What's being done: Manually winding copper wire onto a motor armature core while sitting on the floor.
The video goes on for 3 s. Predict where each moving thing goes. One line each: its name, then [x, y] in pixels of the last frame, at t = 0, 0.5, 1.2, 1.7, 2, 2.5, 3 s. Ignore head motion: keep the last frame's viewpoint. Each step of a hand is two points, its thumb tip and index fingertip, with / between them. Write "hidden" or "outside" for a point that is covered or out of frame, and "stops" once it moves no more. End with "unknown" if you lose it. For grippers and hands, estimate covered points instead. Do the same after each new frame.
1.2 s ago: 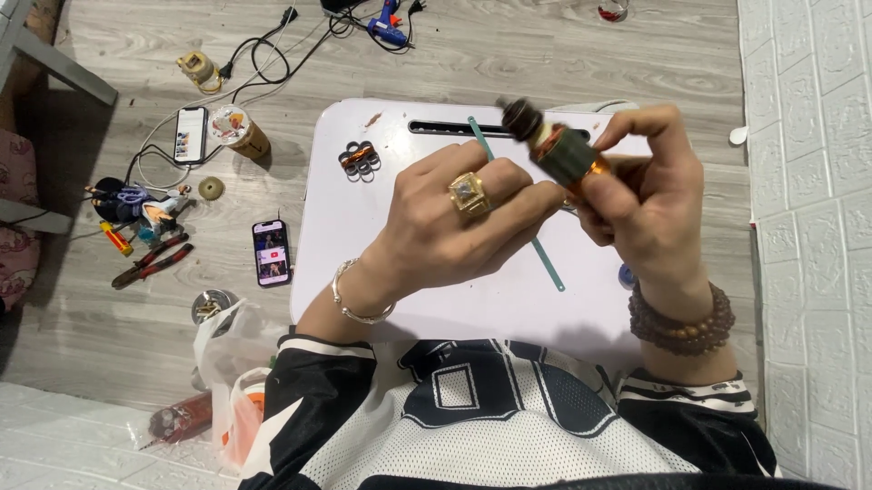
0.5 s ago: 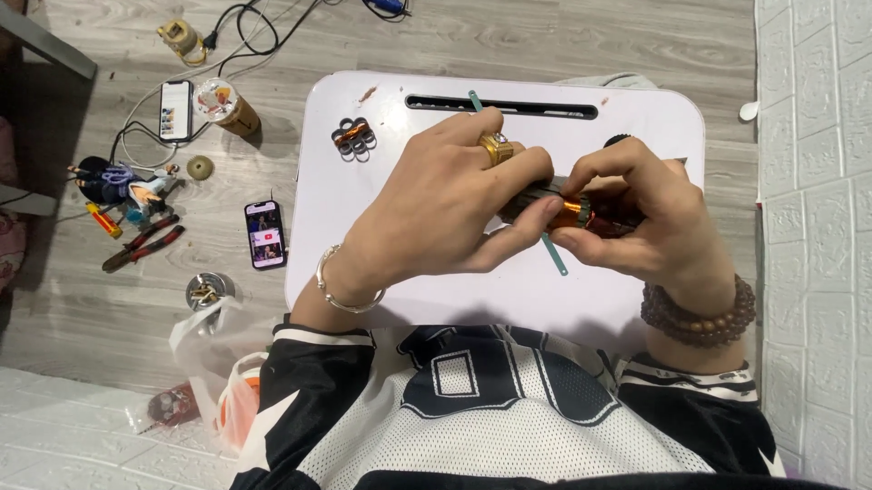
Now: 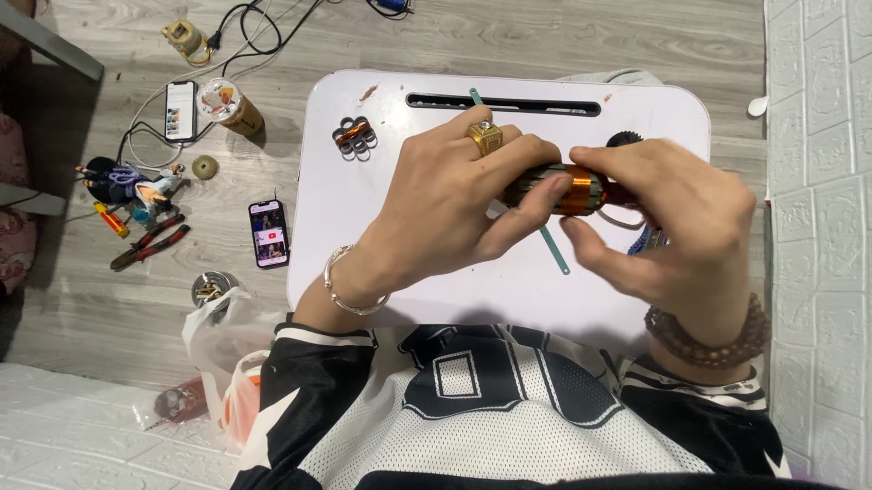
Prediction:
left hand: [559, 177]/[547, 164] [562, 181]/[550, 164] [568, 187]/[562, 160] [568, 186]/[561, 167] [563, 186]/[561, 170] [567, 182]/[568, 173] [566, 190]/[570, 173]

